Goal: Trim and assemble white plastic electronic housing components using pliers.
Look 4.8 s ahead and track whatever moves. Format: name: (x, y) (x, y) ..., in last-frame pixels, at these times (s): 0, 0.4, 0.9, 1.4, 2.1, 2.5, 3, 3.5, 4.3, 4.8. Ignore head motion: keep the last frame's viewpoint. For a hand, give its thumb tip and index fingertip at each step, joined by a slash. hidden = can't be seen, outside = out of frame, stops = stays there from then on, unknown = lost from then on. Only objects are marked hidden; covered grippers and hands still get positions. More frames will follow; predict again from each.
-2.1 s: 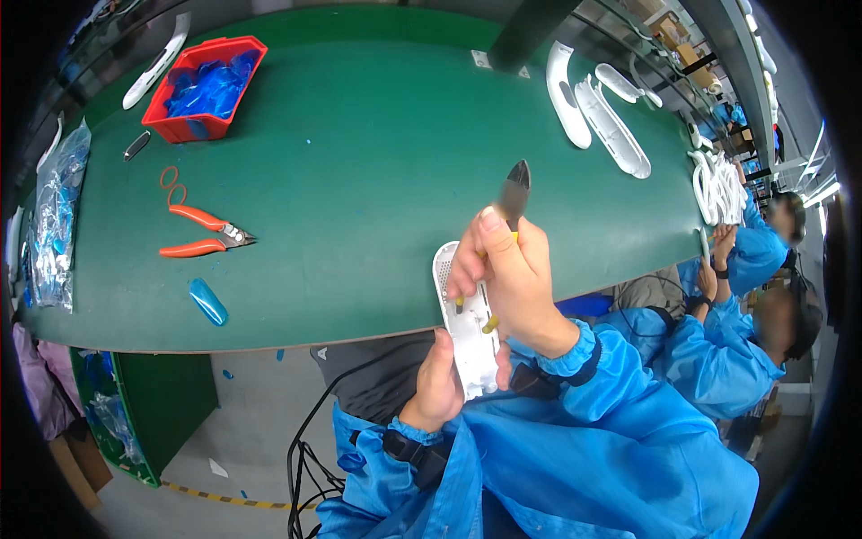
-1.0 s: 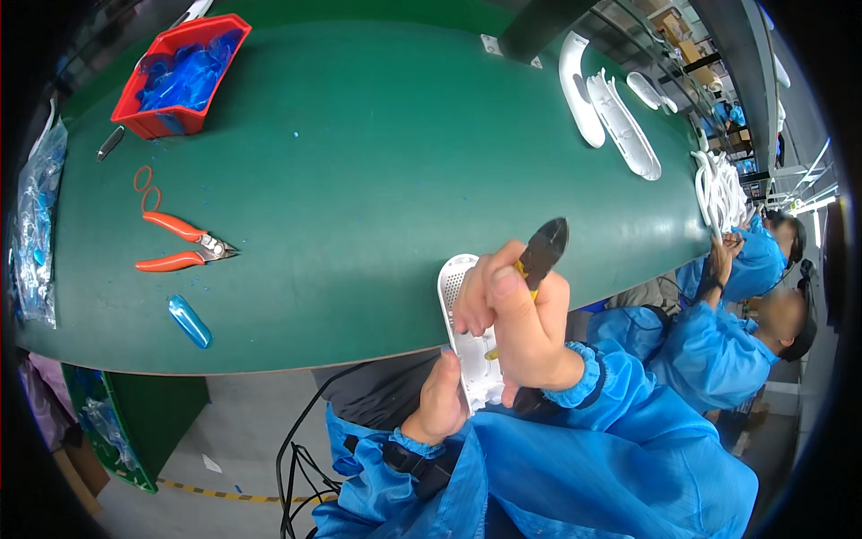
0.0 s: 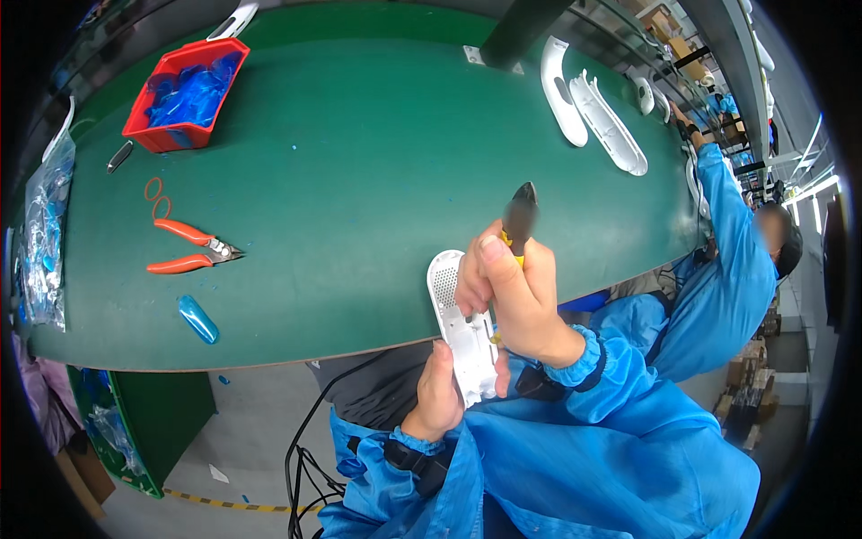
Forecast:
yellow-handled cutting pliers: (513, 243) (505, 277) (553, 226) (524, 267) (520, 267) (515, 264) (528, 250) (516, 263) (515, 250) (507, 267)
white curved plastic housing: (463, 327) (461, 327) (450, 292) (450, 283) stops
left hand: (429, 338)/(495, 335) (431, 342)/(497, 340) (473, 357)/(475, 342) (476, 347)/(473, 328) (474, 350)/(474, 335) (477, 350)/(471, 328) (480, 346)/(483, 333) (481, 347)/(480, 337) (484, 349)/(484, 339) (476, 349)/(477, 334)
right hand: (488, 240)/(485, 270) (474, 274)/(474, 282) (526, 212)/(515, 252) (506, 258)/(492, 287) (499, 261)/(488, 283) (487, 261)/(478, 273) (503, 249)/(496, 277) (487, 264)/(485, 287) (492, 251)/(487, 277) (481, 265)/(476, 277)

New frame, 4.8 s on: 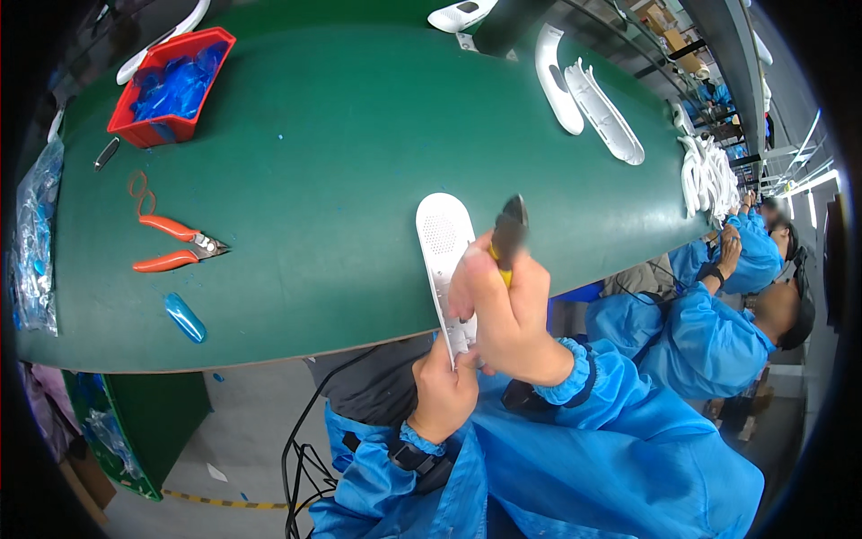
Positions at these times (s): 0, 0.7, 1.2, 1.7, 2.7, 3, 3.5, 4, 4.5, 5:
yellow-handled cutting pliers: (504, 257) (426, 38) outside outside (554, 204) (511, 224) (479, 229) (486, 240) (502, 219) (501, 225)
white curved plastic housing: (450, 276) (352, 57) (362, 7) outside stops
white curved plastic housing: (162, 40) (162, 40) (162, 40) outside (442, 319) (447, 321) (452, 324) stops
left hand: (472, 342)/(472, 327) (410, 305)/(342, 235) (373, 283)/(362, 252) (361, 280)/(370, 260) (402, 329)/(482, 329) (413, 331)/(483, 331) (418, 334)/(492, 338) (418, 336)/(492, 340) (424, 334)/(494, 347) (429, 339)/(494, 338)
right hand: (477, 255)/(471, 268) (425, 58)/(438, 41) outside outside (546, 199)/(516, 226) (491, 222)/(476, 254) (462, 229)/(454, 264) (465, 239)/(453, 263) (481, 219)/(473, 252) (477, 223)/(469, 246)

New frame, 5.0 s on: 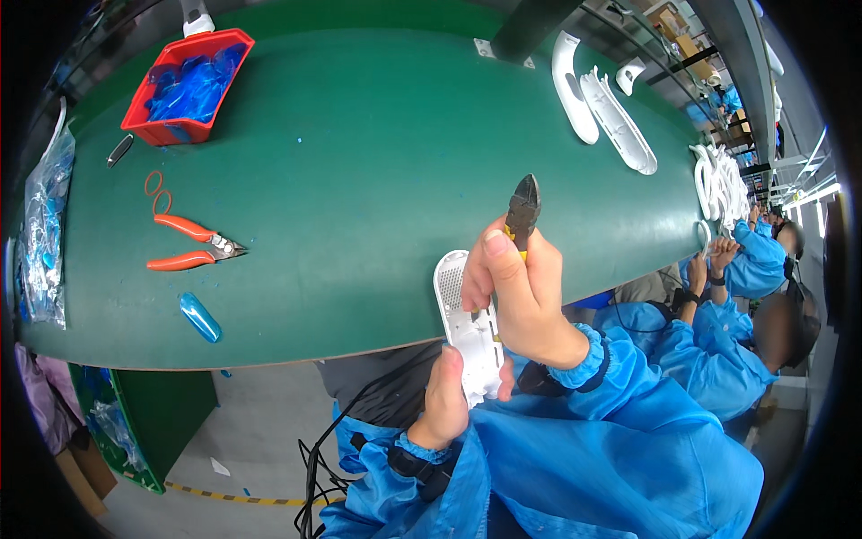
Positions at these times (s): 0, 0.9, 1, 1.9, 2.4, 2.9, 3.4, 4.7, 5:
yellow-handled cutting pliers: (517, 236) (536, 248) (532, 258) (527, 257) (523, 261) (527, 252) (525, 249) (548, 247) (535, 273)
white curved plastic housing: (469, 329) (460, 284) (460, 283) (464, 277) (463, 276) (464, 277) (466, 278) (460, 278) (459, 253)
left hand: (442, 345)/(505, 344) (483, 352)/(484, 334) (486, 352)/(485, 333) (481, 346)/(484, 329) (477, 348)/(480, 325) (480, 343)/(485, 339) (479, 347)/(485, 338) (477, 348)/(483, 337) (500, 341)/(488, 310)
right hand: (494, 234)/(485, 255) (524, 239)/(505, 269) (515, 253)/(499, 275) (510, 251)/(492, 277) (497, 259)/(486, 267) (505, 252)/(497, 274) (501, 249)/(491, 267) (530, 248)/(517, 260) (496, 287)/(508, 251)

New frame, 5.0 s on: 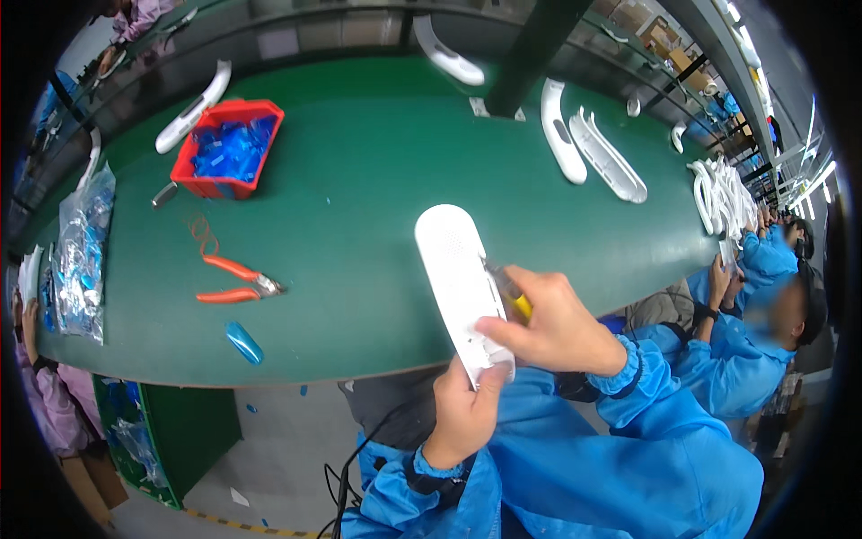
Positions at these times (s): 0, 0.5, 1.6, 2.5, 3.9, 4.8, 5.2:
yellow-handled cutting pliers: (519, 302) (385, 52) (272, 80) (533, 228) (474, 283) stops
white curved plastic housing: (462, 292) (363, 47) (557, 124) stops
white curved plastic housing: (193, 110) (193, 110) (252, 61) (439, 354) (462, 359) stops
left hand: (498, 363)/(488, 338) (389, 321)/(373, 290) (389, 319)/(387, 300) (375, 363)/(451, 328) (434, 364)/(493, 364) (439, 364)/(499, 371) (439, 367)/(500, 375)
right hand: (486, 315)/(496, 286) (400, 63)/(396, 56) (270, 102)/(277, 83) (521, 234)/(498, 247) (457, 286)/(451, 302) (468, 279)/(463, 299) (463, 282)/(459, 294)

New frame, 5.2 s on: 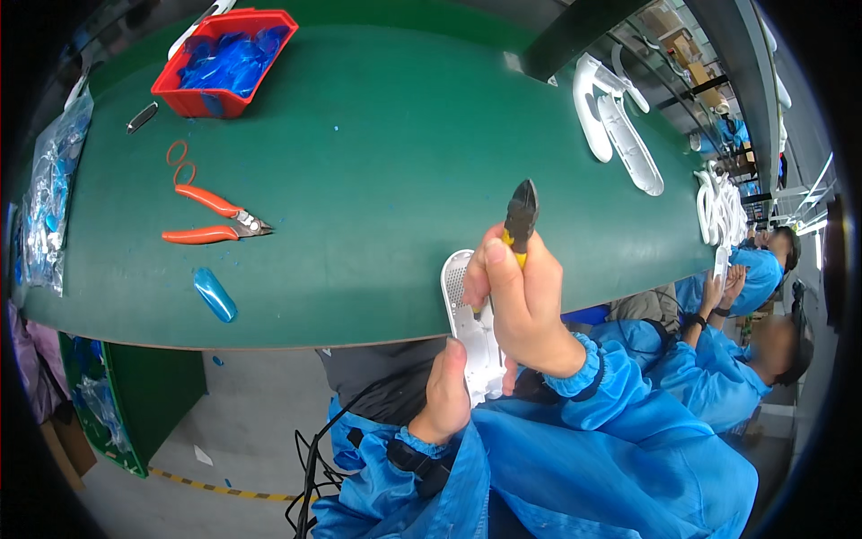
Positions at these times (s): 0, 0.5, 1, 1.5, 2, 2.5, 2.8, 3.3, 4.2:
yellow-handled cutting pliers: (515, 243) (532, 220) (543, 246) (533, 252) (535, 253) (544, 256) (534, 265) (548, 263) outside
white curved plastic housing: (473, 329) (480, 324) (479, 285) (481, 282) (479, 280) (480, 283) (480, 281) (481, 254) outside
left hand: (446, 337)/(509, 352) (483, 389)/(481, 365) (485, 344)/(489, 337) (490, 346)/(491, 330) (488, 344)/(491, 332) (487, 342)/(493, 335) (488, 346)/(492, 337) (511, 348)/(484, 302) (367, 273)/(356, 244)
right hand: (498, 241)/(486, 255) (516, 213)/(500, 229) (528, 243)/(508, 254) (516, 248)/(498, 255) (513, 251)/(502, 256) (523, 253)/(508, 263) (512, 263)/(501, 264) (516, 280)/(526, 249) outside

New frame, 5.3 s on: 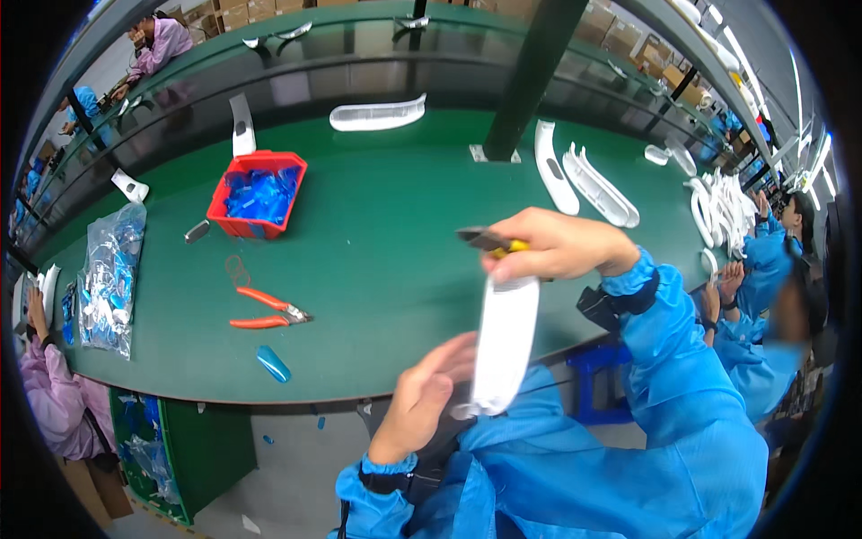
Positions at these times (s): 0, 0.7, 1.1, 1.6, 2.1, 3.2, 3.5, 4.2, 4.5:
yellow-handled cutting pliers: (505, 245) (503, 298) (501, 300) (499, 300) (510, 293) (524, 289) (514, 315) (512, 309) (510, 309)
white curved plastic housing: (504, 340) (487, 370) (485, 368) (482, 366) (482, 363) (479, 344) stops
left hand: (444, 371)/(468, 338) (464, 383)/(514, 383) (467, 384)/(518, 390) (469, 386)/(519, 390) (471, 384)/(522, 388) (496, 395)/(498, 383) stops
right hand: (496, 277)/(496, 266) (488, 296)/(482, 317) (487, 299)/(482, 320) (481, 300)/(480, 317) (494, 294)/(491, 312) (507, 286)/(500, 304) (498, 316)/(496, 333) (496, 308)/(490, 324) (494, 311)/(489, 325)

